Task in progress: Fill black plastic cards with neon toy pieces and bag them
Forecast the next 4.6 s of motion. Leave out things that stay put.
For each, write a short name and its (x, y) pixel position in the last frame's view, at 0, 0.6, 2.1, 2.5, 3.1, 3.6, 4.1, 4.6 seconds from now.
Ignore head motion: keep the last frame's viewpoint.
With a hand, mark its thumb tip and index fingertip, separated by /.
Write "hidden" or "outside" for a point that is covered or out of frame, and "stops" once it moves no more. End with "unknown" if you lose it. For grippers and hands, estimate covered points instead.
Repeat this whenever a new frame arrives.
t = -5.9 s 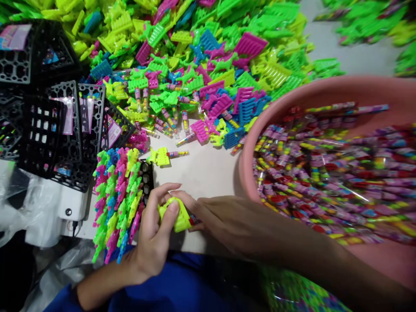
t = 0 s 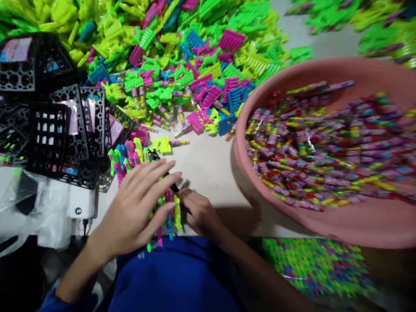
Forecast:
black plastic card with neon toys: (148, 186) (144, 186) (155, 194) (155, 194) (158, 201) (161, 231) stops
yellow toy with candy tube: (178, 212) (210, 186) (173, 216) (173, 216) (173, 216) hidden hidden hidden
yellow toy with candy tube: (164, 145) (164, 145) (164, 145) (164, 145) (164, 145) (176, 171) (185, 184) (169, 186)
left hand: (170, 206)/(180, 179) (153, 202)/(173, 188) unknown
right hand: (179, 201)/(169, 204) (189, 194)/(189, 193) unknown

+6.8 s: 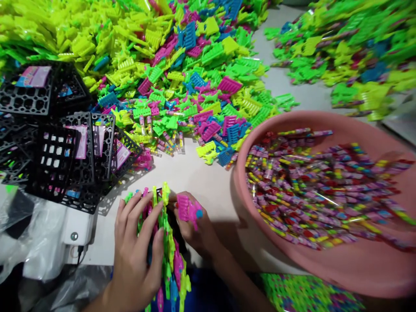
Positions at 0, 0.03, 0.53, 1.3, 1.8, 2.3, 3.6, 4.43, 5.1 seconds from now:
black plastic card with neon toys: (162, 247) (163, 247) (165, 245) (167, 261) (165, 235) (162, 232) (156, 251) (158, 244) (155, 237)
pink toy with candy tube: (188, 210) (187, 211) (172, 212) hidden hidden hidden hidden hidden hidden
green toy with candy tube: hidden hidden hidden (186, 140) (220, 208) (188, 211) hidden hidden hidden
yellow toy with candy tube: (207, 153) (207, 153) (207, 153) (207, 153) (207, 153) (207, 153) (193, 172) (204, 232) (176, 238)
left hand: (154, 229)/(165, 203) (154, 228)/(166, 203) (166, 200)/(178, 187) (157, 225)/(172, 203) (164, 216)/(177, 191) (165, 216)/(176, 190) (152, 223)/(168, 201) (155, 227)/(170, 203) (155, 228)/(170, 203)
right hand: (176, 207)/(165, 199) (177, 208)/(165, 200) (169, 203)/(163, 206) (179, 149)/(188, 135) (191, 207)/(191, 206) (178, 209)/(169, 204) (192, 188)/(182, 171) (181, 226)/(177, 220) (177, 233)/(166, 227)

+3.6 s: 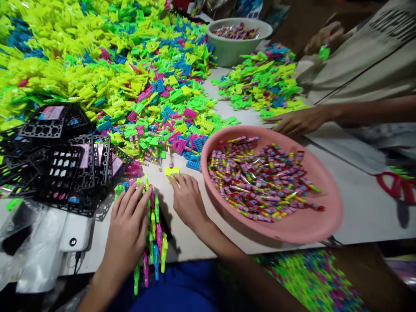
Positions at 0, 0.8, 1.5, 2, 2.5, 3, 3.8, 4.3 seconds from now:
black plastic card with neon toys: (147, 230) (148, 222) (146, 218) (145, 226) (146, 227) (147, 225) (147, 222) (145, 228)
yellow toy with candy tube: (172, 172) (182, 213) (163, 223) hidden hidden hidden hidden hidden
green toy with candy tube: hidden hidden hidden (163, 154) (179, 192) (197, 206) (174, 249) hidden
right hand: (177, 189)/(168, 176) (169, 221)/(166, 215) (168, 228)/(157, 222) (165, 171)/(157, 163) (178, 196)/(183, 199) (181, 218)/(178, 217) (171, 241)/(162, 238) (166, 182)/(155, 172)

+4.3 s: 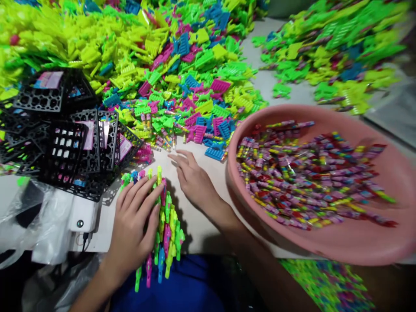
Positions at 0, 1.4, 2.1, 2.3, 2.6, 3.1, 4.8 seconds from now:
black plastic card with neon toys: (155, 224) (157, 222) (158, 222) (158, 223) (158, 215) (158, 205) (157, 208)
green toy with candy tube: hidden (180, 150) (201, 181) (200, 183) (192, 192) (203, 227) (186, 239)
left hand: (155, 206)/(167, 184) (152, 206)/(167, 184) (155, 205)/(168, 184) (155, 206)/(167, 184) (156, 197)/(167, 177) (158, 190)/(168, 171) (159, 192)/(169, 173)
right hand: (179, 170)/(167, 158) (191, 159)/(186, 141) (201, 184)/(197, 191) (202, 185)/(197, 201) (190, 204)/(190, 183) (185, 224)/(184, 210) (173, 241)/(166, 222)

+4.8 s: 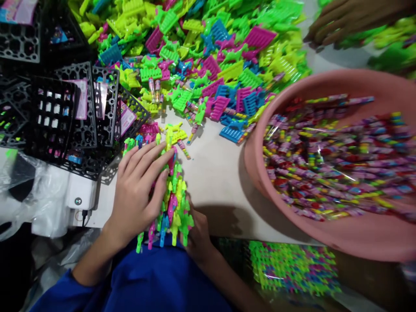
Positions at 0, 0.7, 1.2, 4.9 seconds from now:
black plastic card with neon toys: (161, 192) (155, 192) (164, 202) (159, 233)
left hand: (165, 174)/(178, 152) (110, 188)/(111, 157) (125, 189)/(125, 162) (123, 256)/(120, 231)
right hand: (173, 222)/(167, 203) (201, 187)/(193, 163) (200, 178)/(188, 150) unknown

